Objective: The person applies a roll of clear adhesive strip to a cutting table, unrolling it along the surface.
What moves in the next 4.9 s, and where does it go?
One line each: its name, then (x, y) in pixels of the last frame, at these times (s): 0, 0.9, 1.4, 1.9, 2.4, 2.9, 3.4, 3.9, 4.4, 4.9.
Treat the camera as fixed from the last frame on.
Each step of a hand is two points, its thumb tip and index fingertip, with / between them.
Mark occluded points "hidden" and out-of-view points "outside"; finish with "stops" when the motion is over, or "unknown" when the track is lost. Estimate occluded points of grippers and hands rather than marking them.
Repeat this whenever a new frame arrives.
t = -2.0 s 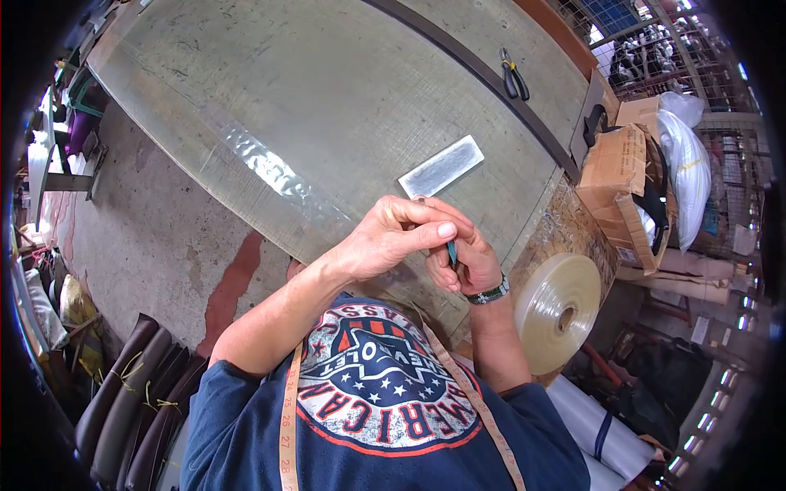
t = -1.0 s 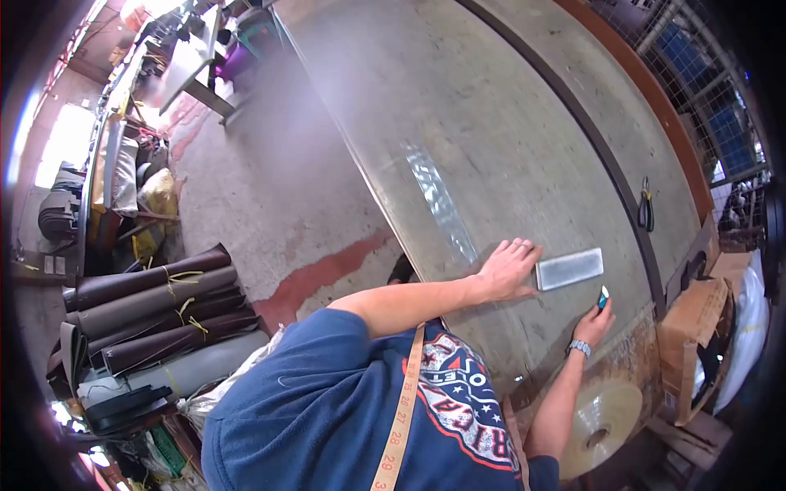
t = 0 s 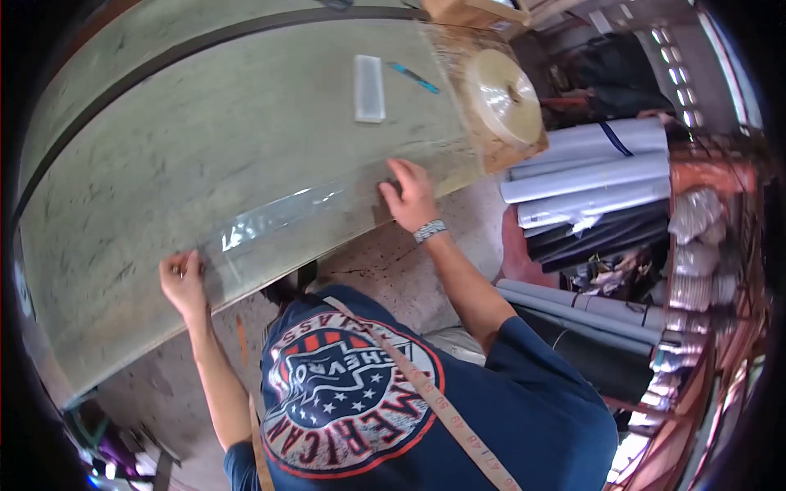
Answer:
long clear plastic strip: (313, 203) (234, 266) (208, 276) (186, 284) (169, 295) (116, 321) (96, 349) (98, 352) (135, 335) (142, 328)
left hand: (192, 253)/(184, 255) (184, 287)/(177, 291) (166, 293)/(160, 299) (132, 306)/(130, 309) (101, 329)/(97, 333) (76, 349)/(75, 352) (66, 374)/(66, 375) stops
right hand: (386, 185)/(392, 161) (262, 256)/(273, 243) (230, 269)/(239, 260) (231, 267)/(237, 256) (228, 269)/(233, 259) (153, 292)/(167, 294) (116, 330)/(126, 331) (114, 339)/(119, 337) (136, 325)/(145, 314) (232, 277)/(244, 268)

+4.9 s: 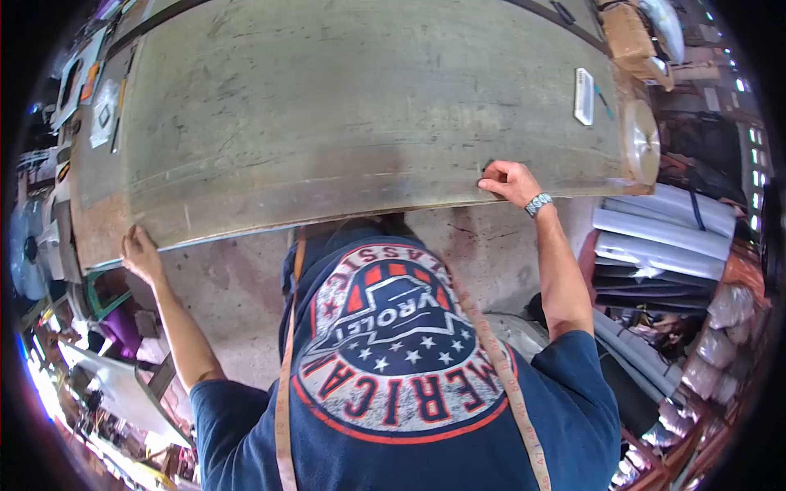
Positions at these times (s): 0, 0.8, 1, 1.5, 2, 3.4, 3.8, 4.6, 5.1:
long clear plastic strip: (325, 196) (253, 204) (255, 203) (353, 192) (359, 201) (219, 204) (214, 205) (270, 201) (327, 196)
left hand: (140, 225)/(134, 224) (137, 230)/(122, 237) (135, 227)/(125, 235) (129, 225)/(127, 229) stops
right hand: (483, 184)/(491, 181) (445, 182)/(453, 179) (446, 183)/(455, 181) (503, 185)/(513, 190) (491, 186)/(501, 198) (386, 181)/(394, 182) (388, 182)/(397, 182) (441, 183)/(448, 182) (473, 180)/(483, 180)

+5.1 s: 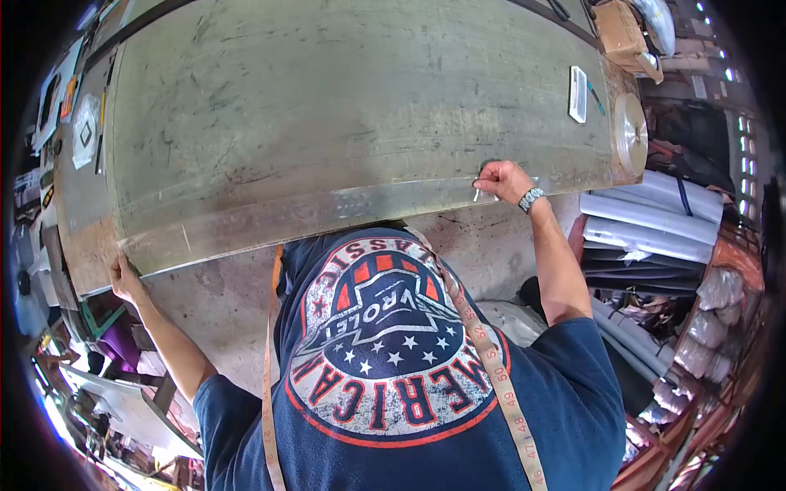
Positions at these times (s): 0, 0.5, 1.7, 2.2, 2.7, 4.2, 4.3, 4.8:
long clear plastic strip: (332, 206) (357, 196) (375, 178) stops
right hand: (477, 185)/(486, 184) (500, 179)/(508, 154) unknown

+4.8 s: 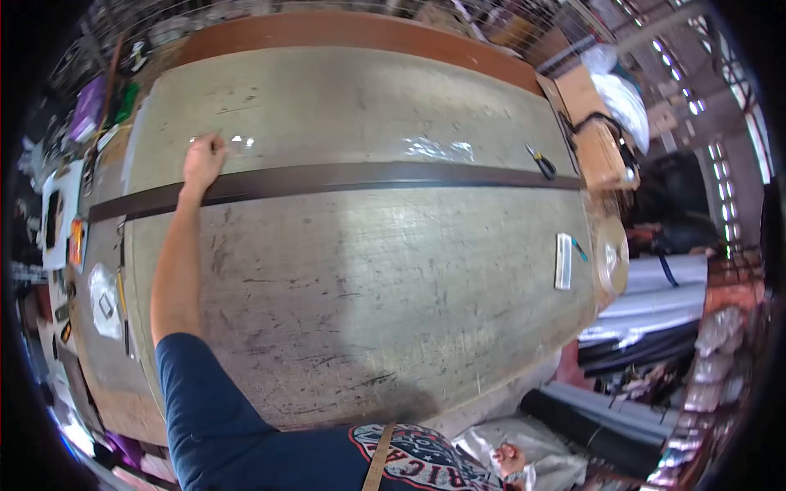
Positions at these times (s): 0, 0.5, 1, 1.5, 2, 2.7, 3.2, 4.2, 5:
cut clear plastic strip: (344, 147) (358, 148) (356, 147) (506, 255) (287, 333) (284, 257) (291, 292) (297, 335) (283, 409)
cut clear plastic strip: (356, 147) (371, 148) (371, 147) (514, 255) (297, 331) (294, 257) (294, 271) (317, 252) hidden
left hand: (224, 150)/(219, 144) (226, 148)/(221, 145) (211, 148)/(207, 142) (388, 356)/(381, 340) (169, 338)/(164, 330) (174, 258)/(171, 256) (160, 302)/(159, 301) (177, 286)/(168, 275) (198, 476)/(166, 435)
right hand: (510, 444)/(510, 451) (504, 429)/(501, 430) (515, 420)/(511, 420) (465, 389)/(501, 333) (434, 302)/(441, 291) (431, 238)/(447, 223) (454, 327)/(480, 306) (414, 269)/(425, 240) (229, 448)/(219, 429)

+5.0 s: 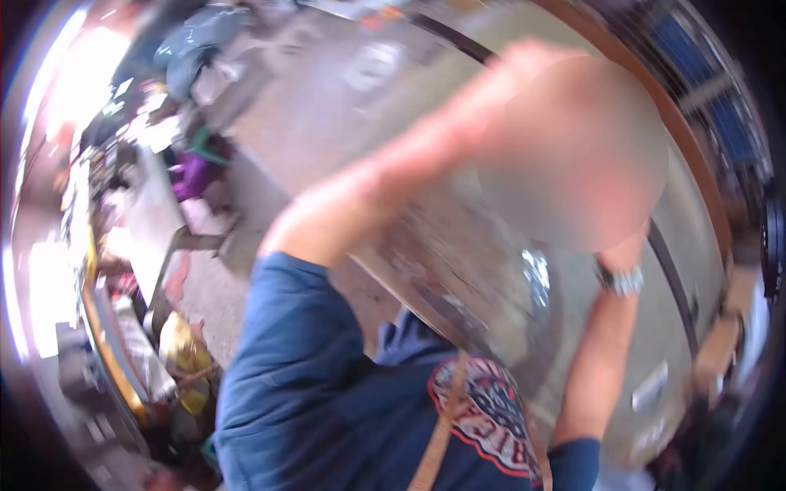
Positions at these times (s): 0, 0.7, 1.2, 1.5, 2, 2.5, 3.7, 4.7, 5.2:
cut clear plastic strip: (474, 219) (451, 202) (434, 264) (438, 261) (444, 253) (426, 271) (437, 300) (423, 281) (414, 265)
left hand: (606, 137)/(596, 109) (285, 185)/(288, 185) (317, 185)/(311, 183) (317, 180)/(308, 174) (314, 179)/(308, 175) (312, 175)/(310, 173) (313, 173)/(310, 171) (312, 175)/(311, 170) (297, 174)/(304, 168)
right hand: (578, 170)/(567, 161) (578, 379)/(579, 369) (509, 358)/(511, 358) (502, 356)/(503, 355) (503, 354)/(504, 353) (504, 360)/(505, 366) (514, 393)/(529, 384) (493, 384)/(508, 364) (496, 383)/(508, 362)

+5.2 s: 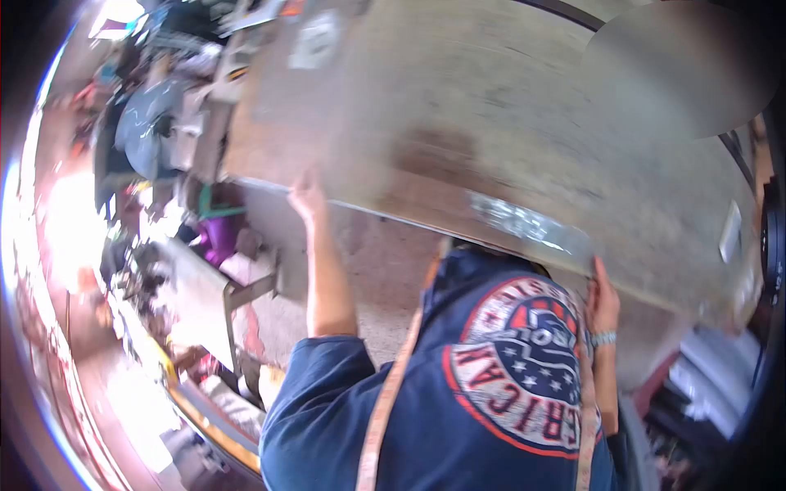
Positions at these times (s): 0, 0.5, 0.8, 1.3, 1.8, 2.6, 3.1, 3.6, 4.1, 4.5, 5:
teal utility knife: (741, 240) (741, 240) (741, 240) (741, 240) (741, 240) (703, 248) (678, 234) (622, 289) stops
cut clear plastic strip: (461, 205) (429, 201) (475, 204) (579, 274) stops
left hand: (302, 174)/(307, 166) (308, 181)/(312, 166) (306, 182)/(310, 171) (295, 223)/(290, 215) (387, 352)/(375, 338) (594, 274)/(602, 268) (574, 275)/(585, 270) (608, 249)/(627, 248) (605, 249)/(615, 256) stops
right hand: (596, 285)/(598, 257) (609, 281)/(617, 254) (642, 272)/(653, 249) (723, 271)/(727, 265) (733, 246)/(739, 243) (714, 264)/(708, 252) (677, 224)/(664, 238) (627, 281)/(623, 275) (624, 278)/(622, 274) (622, 277)/(620, 275) (617, 277)/(614, 275)

